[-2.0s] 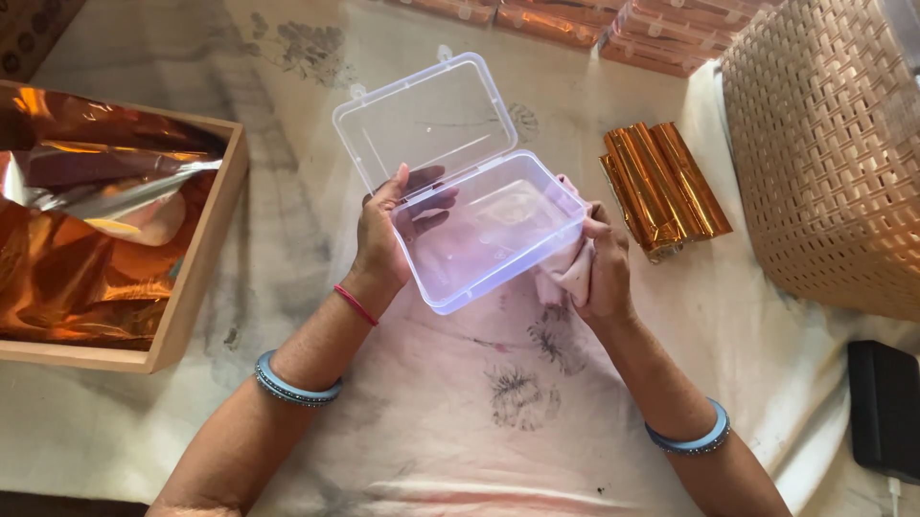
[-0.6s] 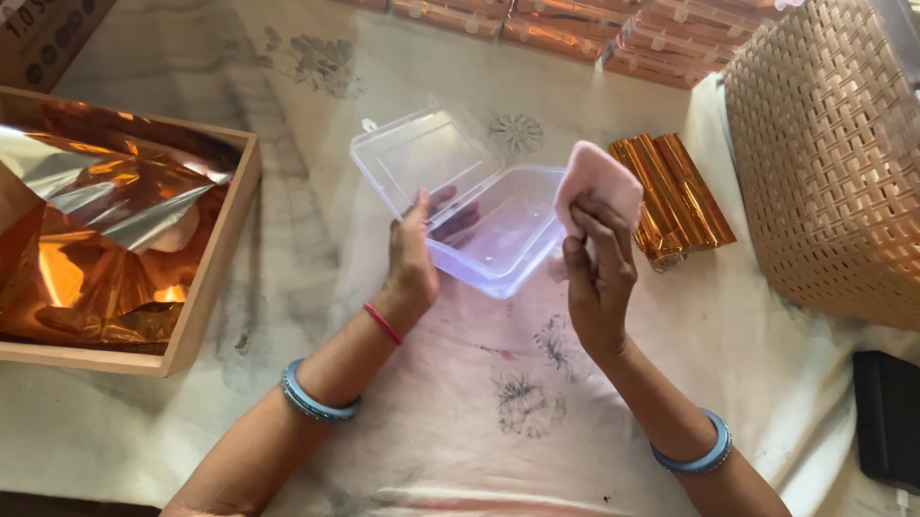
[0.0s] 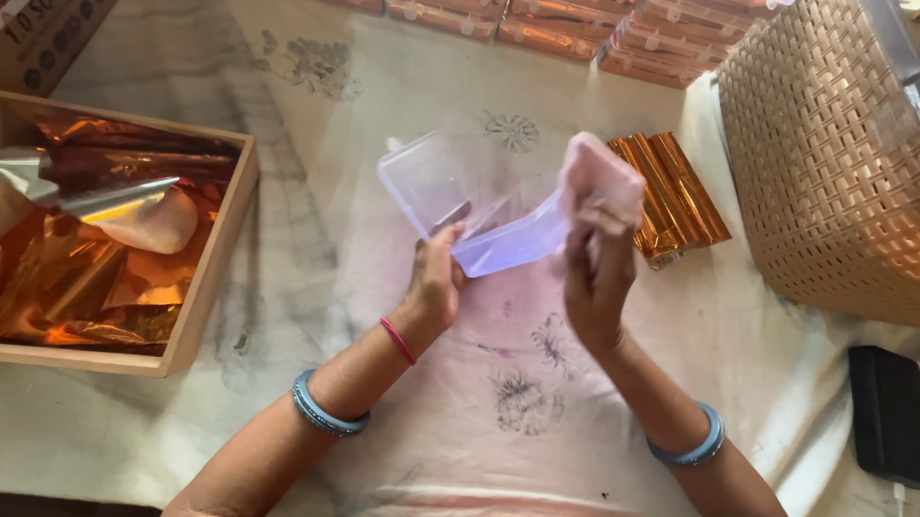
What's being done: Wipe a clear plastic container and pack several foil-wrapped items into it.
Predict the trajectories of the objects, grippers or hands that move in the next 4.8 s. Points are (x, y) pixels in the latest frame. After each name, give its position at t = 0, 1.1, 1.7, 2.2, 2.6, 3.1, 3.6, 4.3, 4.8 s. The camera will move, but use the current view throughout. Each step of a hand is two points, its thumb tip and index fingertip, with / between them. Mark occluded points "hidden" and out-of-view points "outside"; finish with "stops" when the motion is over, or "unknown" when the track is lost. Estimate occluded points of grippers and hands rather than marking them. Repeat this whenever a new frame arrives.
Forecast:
clear plastic hinged container: (496, 223) (528, 186) (495, 179) (519, 182) (531, 234) (533, 249) (521, 255) (530, 243) (538, 240)
pink cloth: (599, 182) (503, 254) (555, 173) (578, 218) (761, 147) (510, 205) (540, 175) (583, 197) (596, 177)
left hand: (455, 222)/(470, 208) (475, 236)/(501, 231) (478, 237)/(509, 236) (482, 232)/(503, 232) (480, 260)/(491, 200) (505, 318)/(481, 194) (509, 326)/(485, 194) (507, 319)/(472, 190) (524, 279)/(479, 185)
right hand: (576, 237)/(581, 223) (499, 288)/(490, 277) (546, 204)/(549, 166) (602, 180)/(605, 195) (803, 153)/(775, 179) (510, 247)/(514, 205) (530, 192)/(537, 166) (587, 193)/(588, 182) (606, 189)/(605, 178)

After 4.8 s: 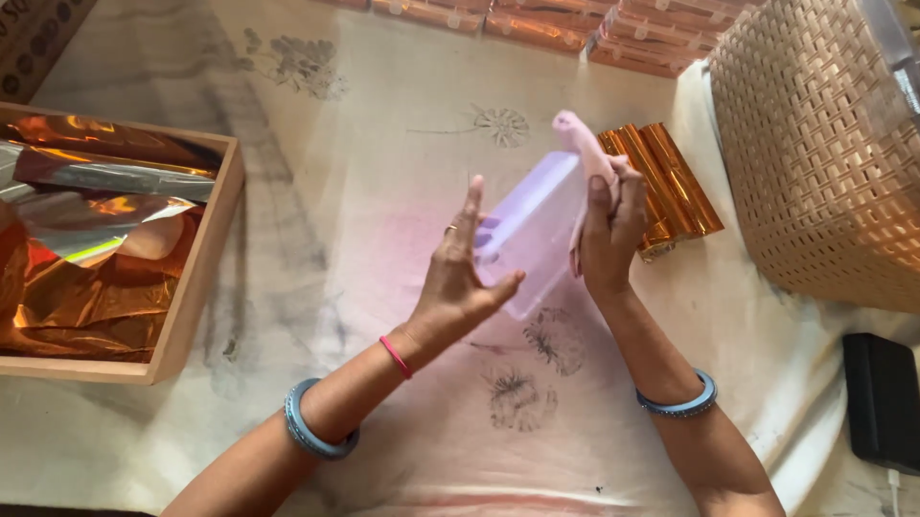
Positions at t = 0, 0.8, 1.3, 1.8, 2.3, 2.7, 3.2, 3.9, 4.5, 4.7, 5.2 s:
clear plastic hinged container: (533, 234) (542, 243) (564, 229) (563, 239) (520, 236) (511, 234) (500, 224) (487, 200) (490, 174) (483, 167) (510, 224)
pink cloth: (589, 169) (554, 183) (510, 235) (602, 188) (576, 272) (570, 262) (554, 252) (548, 218) (475, 254) (565, 242) (638, 343)
left hand: (520, 273)/(472, 181) (529, 282)/(498, 188) (537, 288)/(501, 199) (536, 287)/(515, 209) (498, 247)/(472, 212) (478, 231)/(455, 203) (444, 204)/(458, 199) (439, 207)/(443, 186) (460, 211)/(485, 217) (466, 218)/(478, 221) (450, 181)/(450, 188)
right hand: (599, 181)/(599, 170) (583, 201)/(570, 194) (544, 250)/(542, 248) (649, 178)/(629, 195) (600, 198)/(586, 220) (593, 196)/(598, 220) (561, 205)/(579, 195) (548, 240)/(559, 228) (497, 265)/(496, 265) (563, 223)/(562, 217) (645, 328)/(646, 287)

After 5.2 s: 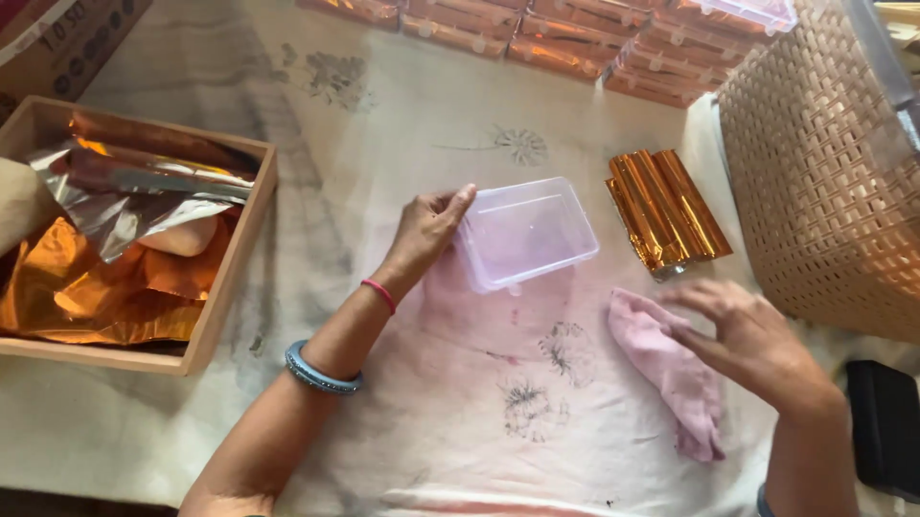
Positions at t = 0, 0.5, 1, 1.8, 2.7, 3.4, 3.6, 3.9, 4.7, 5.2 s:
clear plastic hinged container: (526, 234) (515, 231) (516, 236) (529, 250) (525, 265) (525, 265) (525, 265) (525, 265) (523, 268) (540, 262)
orange foil-wrapped roll: (643, 215) (643, 215) (643, 215) (643, 215) (643, 215) (630, 204) (629, 205) (632, 213) (500, 244) (511, 243)
left hand: (472, 190)/(471, 198) (493, 296)/(470, 176) (479, 286)/(468, 168) (495, 280)/(484, 181) (488, 228)/(486, 191) (485, 228)/(484, 195) (484, 228)/(483, 196) (482, 226)/(482, 196) (469, 224)/(481, 192) (492, 238)/(488, 203)
right hand: (655, 335)/(657, 297) (559, 257)/(564, 195) (551, 299)/(555, 205) (595, 207)/(581, 226) (686, 214)/(691, 211) (631, 230)/(653, 218) (630, 232)/(655, 213) (640, 231)/(661, 212) (548, 268)/(543, 233) (558, 263)/(550, 230)

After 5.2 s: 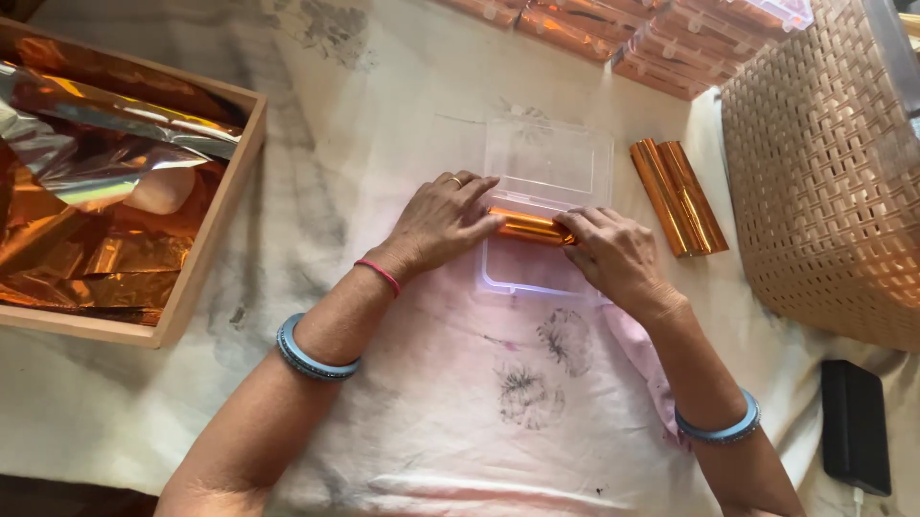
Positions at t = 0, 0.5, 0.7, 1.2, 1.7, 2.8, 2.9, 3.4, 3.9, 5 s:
orange foil-wrapped roll: (533, 227) (549, 223) (552, 219) (549, 217) (547, 213) (555, 212) (555, 212) (550, 212) stops
orange foil-wrapped roll: (663, 198) (663, 198) (663, 198) (663, 198) (663, 198) (647, 187) (649, 191) (623, 198) (563, 242) (554, 232)
left hand: (496, 218)/(493, 179) (492, 221)/(494, 175) (492, 223)/(504, 200) (496, 223)/(499, 204) (498, 215)/(501, 204) (501, 209)/(501, 200) (504, 208)/(500, 200) (500, 194)/(501, 200) (504, 204)/(501, 199) (498, 236)/(498, 201)
right hand: (563, 250)/(558, 215) (579, 245)/(581, 205) (584, 241)/(588, 209) (595, 232)/(600, 203) (598, 222)/(598, 202) (650, 220)/(671, 202) (647, 224)/(671, 202) (648, 235)/(652, 198) (594, 267)/(585, 232) (606, 242)/(605, 221)

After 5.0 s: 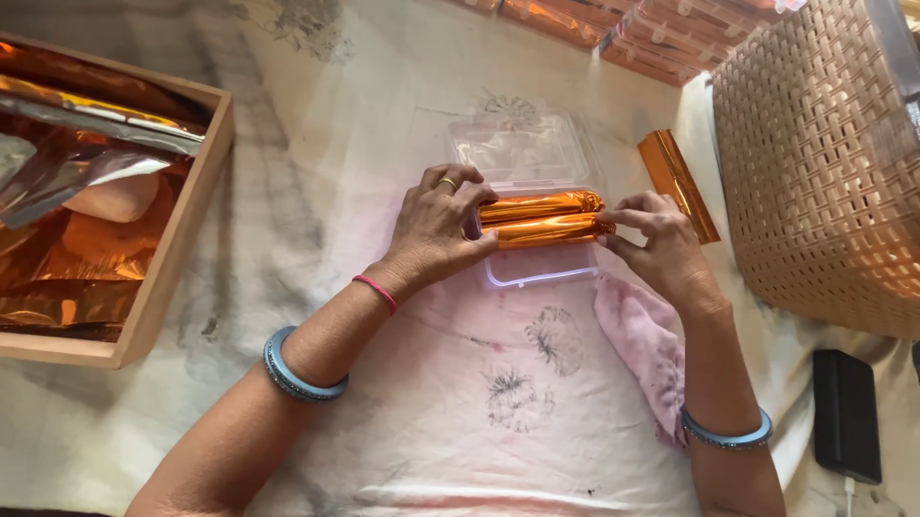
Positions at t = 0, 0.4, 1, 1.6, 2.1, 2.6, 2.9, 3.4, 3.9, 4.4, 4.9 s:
orange foil-wrapped roll: (678, 187) (678, 187) (678, 187) (677, 185) (683, 198) (580, 232) (565, 250) (566, 251) (569, 251) (557, 252) (555, 256)
left hand: (487, 237)/(487, 199) (488, 233)/(487, 196) (489, 228)/(489, 198) (488, 227)/(489, 198) (488, 225)/(488, 196) (487, 226)/(486, 196) (487, 226)/(486, 196) (485, 225)/(487, 196) (487, 223)/(488, 196) (489, 222)/(487, 194) (509, 261)/(489, 192)
right hand: (599, 240)/(597, 218) (599, 236)/(595, 213) (699, 191)/(722, 177) (669, 205)/(689, 189) (680, 220)/(690, 195) (600, 259)/(596, 217) (593, 269)/(580, 228) (586, 276)/(569, 227) (637, 260)/(629, 232) (623, 253)/(613, 234) (611, 262)/(601, 243)

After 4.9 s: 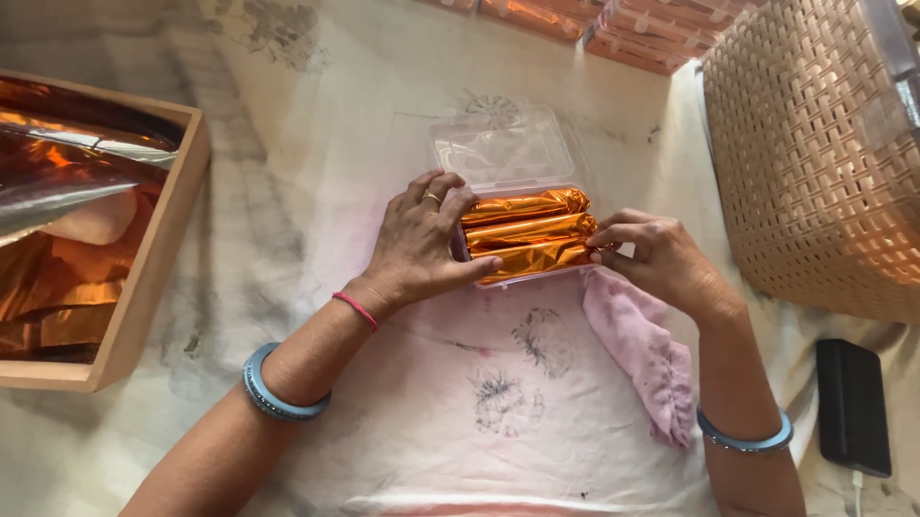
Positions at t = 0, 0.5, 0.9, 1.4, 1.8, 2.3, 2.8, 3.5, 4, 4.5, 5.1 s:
clear plastic hinged container: (528, 234) (531, 233) (535, 233) (533, 232) (535, 232) (532, 240) (532, 241) (534, 243) (528, 240) (516, 220) (515, 220)
orange foil-wrapped roll: (525, 205) (525, 205) (525, 205) (525, 205) (525, 205) (525, 205) (534, 222) (541, 221) (533, 218) (525, 199) (523, 198)
orange foil-wrapped roll: (536, 258) (535, 255) (539, 254) (536, 253) (538, 251) (534, 264) (530, 272) (533, 267) (527, 266) (516, 243) (515, 243)
left hand: (494, 263)/(471, 195) (481, 244)/(474, 195) (475, 239)/(472, 192) (474, 237)/(472, 193) (472, 235)/(472, 192) (468, 236)/(486, 184) (445, 171)/(447, 134) (498, 251)/(493, 190) (489, 240)/(480, 186) (474, 267)/(473, 181) (467, 277)/(473, 179)
right hand: (599, 260)/(589, 241) (597, 243)/(599, 234) (606, 242)/(604, 231) (601, 235)/(600, 222) (613, 223)/(612, 215) (607, 204)/(608, 178) (676, 181)/(619, 174) (592, 215)/(587, 210) (575, 265)/(594, 199) (573, 268)/(583, 197) (572, 266)/(581, 197)

